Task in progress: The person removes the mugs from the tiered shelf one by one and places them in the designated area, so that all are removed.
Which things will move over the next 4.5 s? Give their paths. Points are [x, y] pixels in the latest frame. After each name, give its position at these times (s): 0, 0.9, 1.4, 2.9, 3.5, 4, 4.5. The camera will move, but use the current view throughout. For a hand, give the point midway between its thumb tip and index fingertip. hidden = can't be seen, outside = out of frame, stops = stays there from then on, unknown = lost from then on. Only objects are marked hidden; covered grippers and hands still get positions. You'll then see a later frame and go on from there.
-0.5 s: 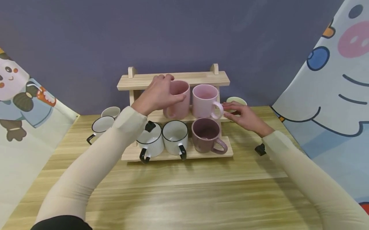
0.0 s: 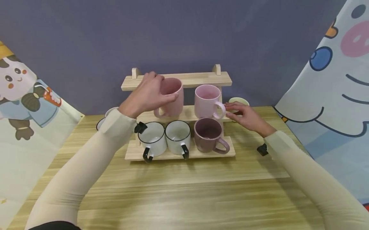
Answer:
salmon pink mug: [171, 97] [131, 100] [115, 107] [102, 149] [105, 149] [103, 147] [102, 146]
left hand: [171, 87] [128, 89] [110, 98] [100, 146] [103, 146] [95, 144] [94, 144]

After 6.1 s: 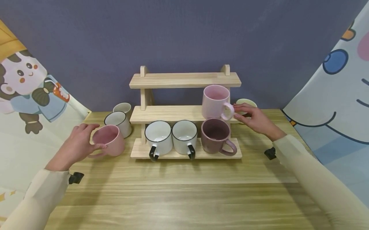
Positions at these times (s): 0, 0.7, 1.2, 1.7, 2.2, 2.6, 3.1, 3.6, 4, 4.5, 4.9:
salmon pink mug: [109, 141] [117, 145] stops
light pink mug: [216, 102] [216, 102] [216, 102] [216, 102] [216, 102] [216, 102] [216, 102] [215, 102] [222, 100] [244, 102] [267, 109]
left hand: [102, 138] [123, 121] [136, 115] stops
right hand: [236, 114] [235, 113] [236, 113] [235, 113] [240, 102] [230, 96] [217, 95] [214, 93] [222, 90] [247, 92] [269, 102]

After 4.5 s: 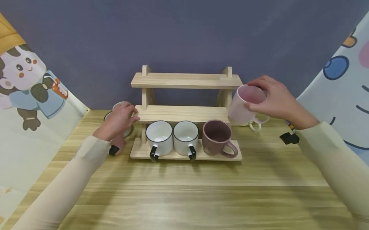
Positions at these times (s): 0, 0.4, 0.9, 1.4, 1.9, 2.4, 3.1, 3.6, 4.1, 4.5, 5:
light pink mug: [247, 104] [269, 112] [258, 127] [252, 129] [252, 127] [253, 127] [251, 130] stops
right hand: [250, 95] [271, 105] [260, 121] [255, 122] [254, 121] [256, 121] [255, 116] [243, 113] [237, 115] stops

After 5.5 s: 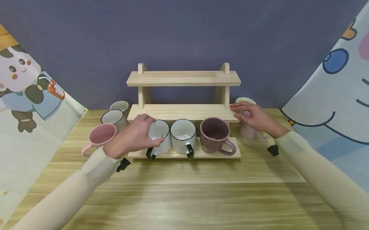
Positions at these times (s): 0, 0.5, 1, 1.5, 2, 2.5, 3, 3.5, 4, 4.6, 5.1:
white mug with black handle: [159, 137] [146, 139] [124, 148] [108, 163] [105, 173] [104, 173] [104, 172] [100, 168] [98, 165] [98, 164] [104, 168]
left hand: [160, 132] [145, 136] [123, 142] [107, 159] [104, 169] [103, 170] [103, 169] [92, 165] [89, 163] [90, 163] [112, 143]

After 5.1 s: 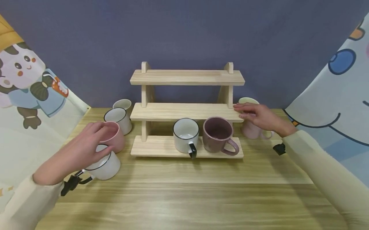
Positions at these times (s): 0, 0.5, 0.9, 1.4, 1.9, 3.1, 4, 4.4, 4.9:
dark mauve mug: [217, 134] [217, 134] [217, 134] [217, 134] [217, 134] [217, 135] [248, 139] [262, 139] [263, 138]
left hand: [115, 141] [133, 123] [146, 115] stops
right hand: [240, 113] [240, 113] [240, 113] [240, 113] [239, 113] [216, 129] [249, 135] [265, 136] [267, 135]

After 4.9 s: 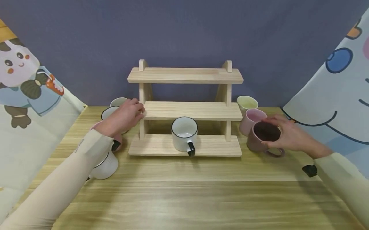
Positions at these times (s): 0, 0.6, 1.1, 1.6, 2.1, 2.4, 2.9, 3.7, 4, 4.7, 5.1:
dark mauve mug: [264, 137] [265, 139] [274, 144] stops
white mug with black handle: [184, 134] [184, 134] [184, 134] [184, 134] [184, 134] [184, 134] [184, 134] [184, 134] [185, 135] [206, 138] [226, 143]
right hand: [265, 133] [267, 133] [267, 131] [247, 128] [224, 130] [209, 130] [192, 131] [181, 129] [182, 130] [205, 133] [226, 138]

